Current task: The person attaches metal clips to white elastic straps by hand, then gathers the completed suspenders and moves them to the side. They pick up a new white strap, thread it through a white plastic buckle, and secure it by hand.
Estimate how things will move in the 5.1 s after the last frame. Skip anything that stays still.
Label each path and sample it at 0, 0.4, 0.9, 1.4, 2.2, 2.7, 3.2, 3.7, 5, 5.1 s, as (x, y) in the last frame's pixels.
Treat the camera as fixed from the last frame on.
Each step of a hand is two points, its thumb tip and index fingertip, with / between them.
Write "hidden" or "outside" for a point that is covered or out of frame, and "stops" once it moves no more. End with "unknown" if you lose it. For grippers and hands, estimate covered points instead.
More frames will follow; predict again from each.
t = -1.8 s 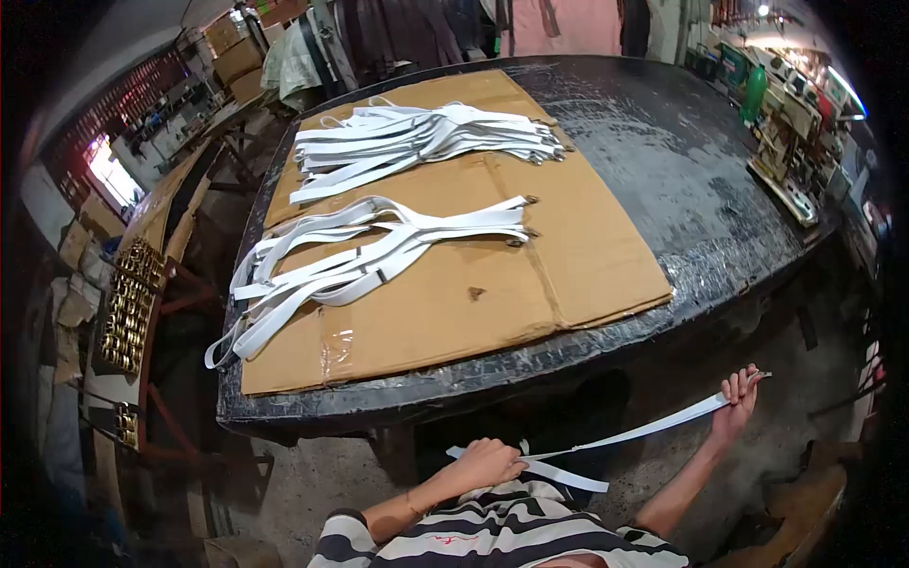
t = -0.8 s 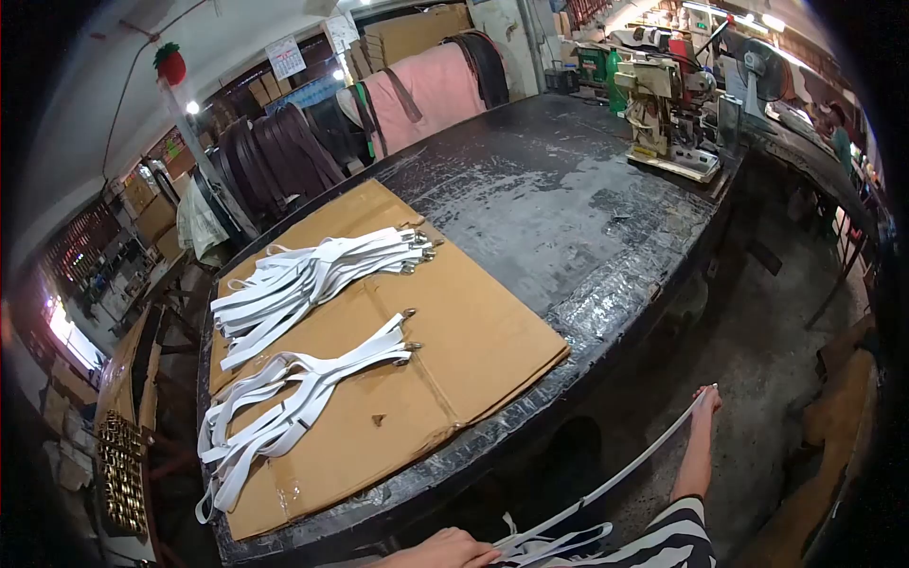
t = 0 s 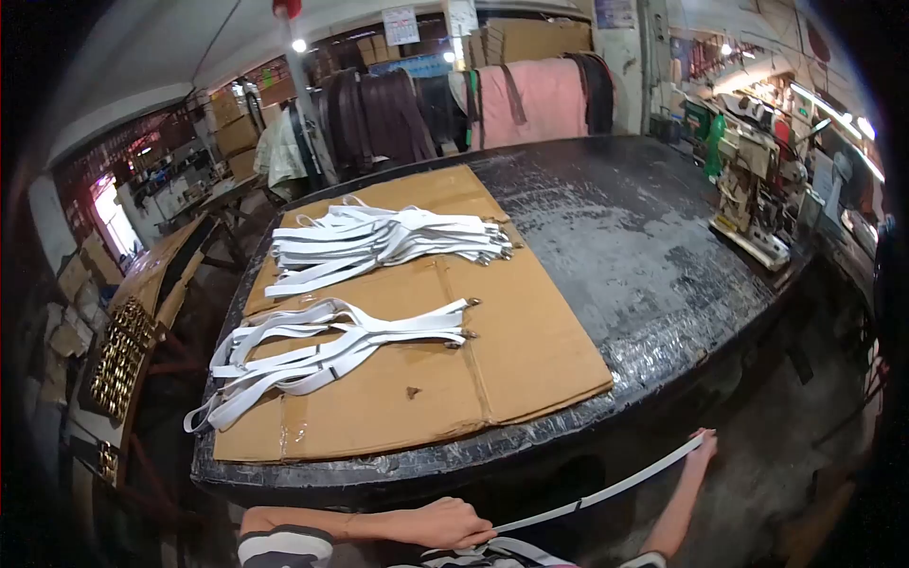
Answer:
white suspenders with metal clips: (561, 511) (531, 519) (524, 531) (546, 541) (540, 531) (536, 517) (519, 527) (548, 553) outside (535, 566)
left hand: (495, 536)/(472, 533) (480, 554)/(476, 554) (474, 556)/(463, 552) outside/(462, 561) (549, 509)/(546, 532) (536, 531)/(544, 526) (514, 517)/(537, 518) (503, 557)/(502, 556) outside (480, 565)/outside
right hand: (709, 426)/(703, 428) (671, 415)/(660, 415) (700, 439)/(690, 437) (708, 468)/(699, 468) (649, 464)/(645, 465) (587, 514)/(562, 504) (573, 511)/(561, 504) (665, 505)/(658, 502) (756, 496)/(751, 494) (748, 486)/(742, 485)

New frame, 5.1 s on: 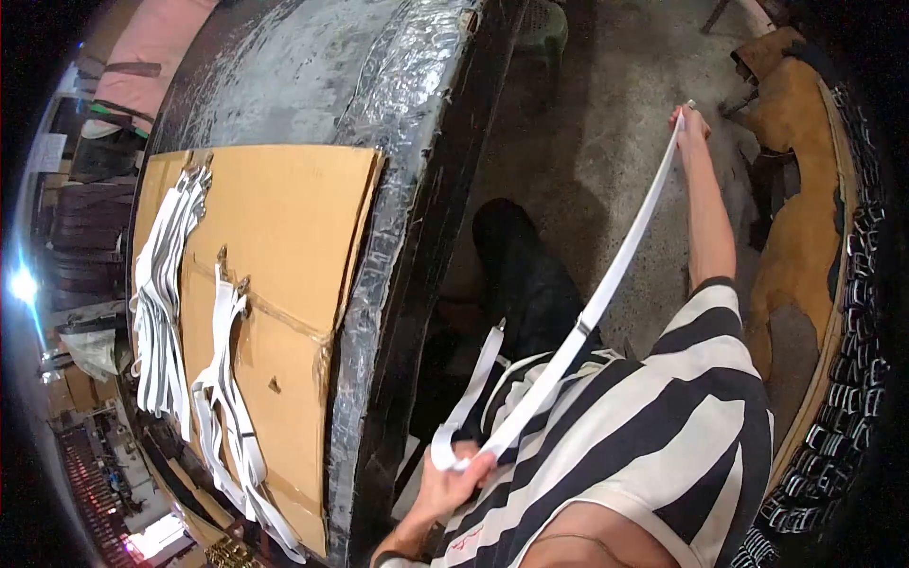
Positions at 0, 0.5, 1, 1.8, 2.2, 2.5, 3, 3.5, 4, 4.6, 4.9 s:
white suspenders with metal clips: (551, 375) (515, 359) (556, 385) (527, 341) (565, 418) (575, 433) (546, 391) (587, 371) (589, 274) (618, 310) (590, 332)
left hand: (492, 453)/(491, 468) (478, 395)/(446, 390) (538, 406)/(547, 386) (497, 358)/(499, 356) (522, 445)/(547, 423) (539, 471)/(554, 470) (522, 448)/(533, 447) (485, 551)/(454, 501) (591, 361)/(583, 379) (587, 356)/(581, 369) (568, 433)/(566, 430)
right hand: (681, 101)/(673, 103) (662, 88)/(632, 87) (634, 131)/(584, 144) (750, 127)/(728, 120) (770, 161)/(743, 152) (746, 165)/(721, 163) (648, 142)/(631, 153) (716, 113)/(711, 119) (658, 127)/(648, 132) (683, 112)/(670, 115) (647, 127)/(642, 126)

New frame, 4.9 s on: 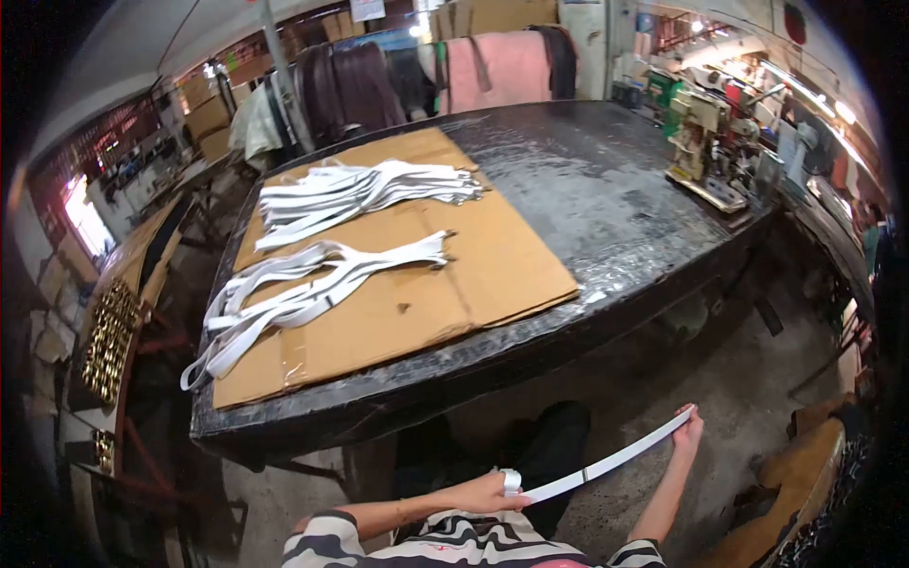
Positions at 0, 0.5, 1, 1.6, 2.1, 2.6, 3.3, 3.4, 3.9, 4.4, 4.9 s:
white suspenders with metal clips: (568, 483) (533, 534) (574, 529) (625, 391) (725, 399) (725, 417) (743, 446) (744, 437) (794, 275) (581, 54) (407, 132)
left hand: (529, 499)/(519, 507) (430, 516)/(418, 527) (540, 469)/(523, 483) (739, 336)/(700, 363) (778, 297)/(746, 320) (797, 296)/(766, 322) (855, 170)/(818, 181) (855, 180)/(825, 201) (816, 73)/(829, 120) outside (273, 117)/(320, 97)
right hand: (691, 408)/(689, 405) (756, 446)/(751, 452) (705, 477)/(699, 479) (699, 343)/(681, 363) (777, 361)/(774, 357) (796, 395)/(793, 390) (846, 437)/(848, 436) (850, 430)/(852, 429) (838, 242)/(836, 243) outside (379, 29)/(384, 47)

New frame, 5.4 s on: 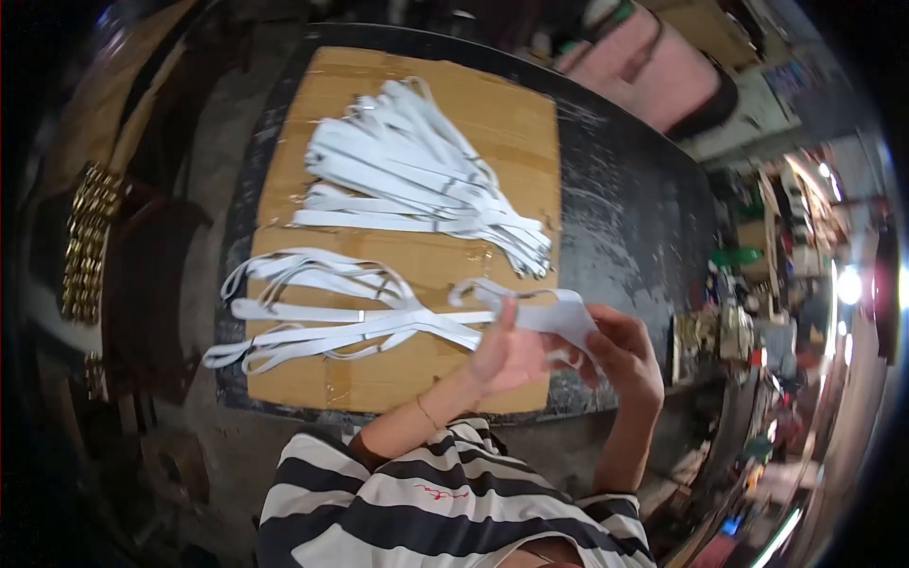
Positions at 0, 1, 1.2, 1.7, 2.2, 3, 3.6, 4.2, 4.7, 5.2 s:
white suspenders with metal clips: (547, 317) (455, 320) (435, 294) (434, 187) stops
left hand: (508, 297)/(582, 321) (345, 210)/(359, 191) (303, 179)/(311, 163) (342, 100)/(343, 93) (315, 164)/(300, 154) (467, 455)/(442, 463) (485, 487)/(472, 479) (427, 453)/(417, 447) (398, 383)/(392, 386) (382, 365)/(375, 365)
right hand: (590, 334)/(572, 313) (583, 383)/(582, 361) (581, 355)/(579, 338) (541, 227)/(544, 219) (545, 296)/(551, 286) (521, 467)/(515, 468) (533, 469)/(528, 461) (486, 444)/(484, 442) (442, 378)/(442, 370) (445, 333)/(448, 329)

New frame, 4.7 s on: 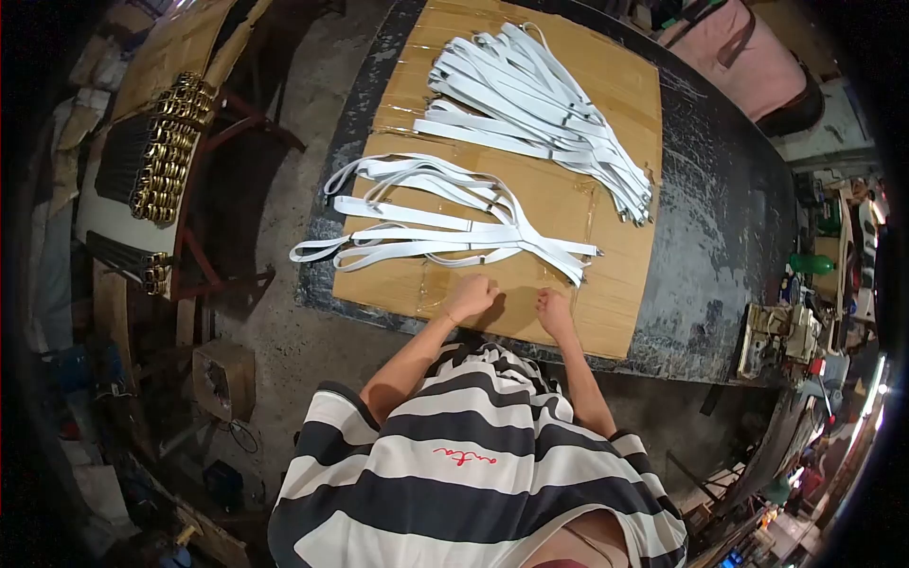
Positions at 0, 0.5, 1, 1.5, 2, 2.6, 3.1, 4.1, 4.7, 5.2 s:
white suspenders with metal clips: (473, 246) (474, 242) (506, 261) (615, 313) (638, 343) (636, 356) (624, 350) (583, 331) (651, 321) (697, 350)
left hand: (498, 294)/(489, 299) (486, 272)/(476, 274) (554, 289)/(564, 293) (652, 350)/(664, 362) (707, 406)/(703, 398) (686, 401)/(691, 381) (664, 390)/(679, 375) (628, 366)/(640, 360) (684, 365)/(691, 355) (731, 395)/(742, 379)
right hand: (538, 302)/(539, 294) (549, 256)/(553, 251) (582, 286)/(582, 280) (686, 387)/(690, 381) (704, 433)/(713, 424) (708, 406)/(717, 397) (697, 393)/(709, 391) (657, 386)/(673, 371) (718, 391)/(728, 388) (751, 414)/(756, 407)

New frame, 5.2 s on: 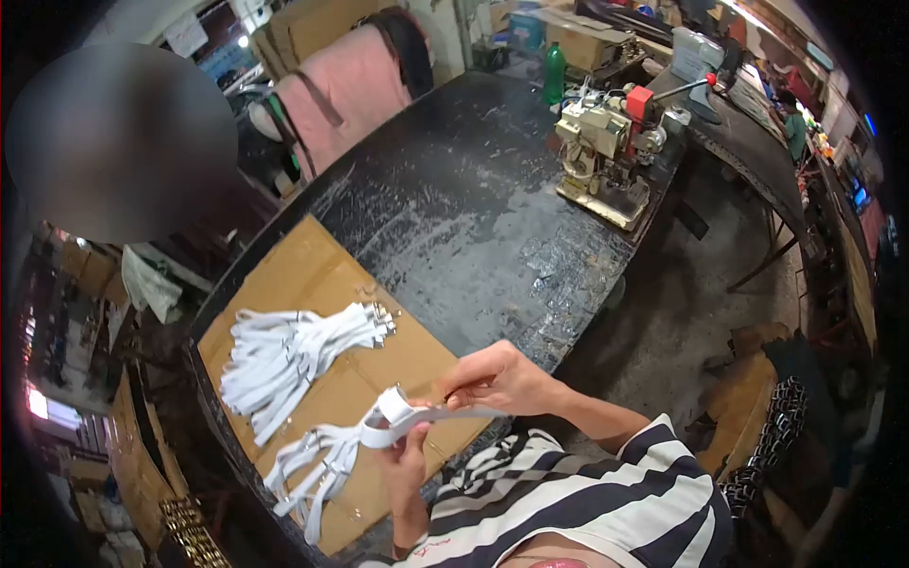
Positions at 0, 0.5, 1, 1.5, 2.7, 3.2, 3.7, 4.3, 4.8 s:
white suspenders with metal clips: (396, 415) (328, 442) (292, 465) (253, 488) (278, 474) (297, 458) (282, 450) (320, 448) (303, 454)
left hand: (424, 420)/(409, 402) (367, 449)/(355, 435) (323, 476)/(308, 463) (274, 501)/(275, 488) (306, 491)/(301, 476) (332, 475)/(324, 465) (315, 462)/(304, 451) (343, 456)/(327, 448) (332, 468)/(324, 455)
right hand: (457, 407)/(451, 395) (383, 443)/(368, 434) (307, 467)/(305, 459) (277, 496)/(270, 491) (310, 488)/(297, 477) (331, 468)/(319, 462) (319, 460)/(310, 451) (352, 456)/(337, 449) (332, 453)/(331, 448)

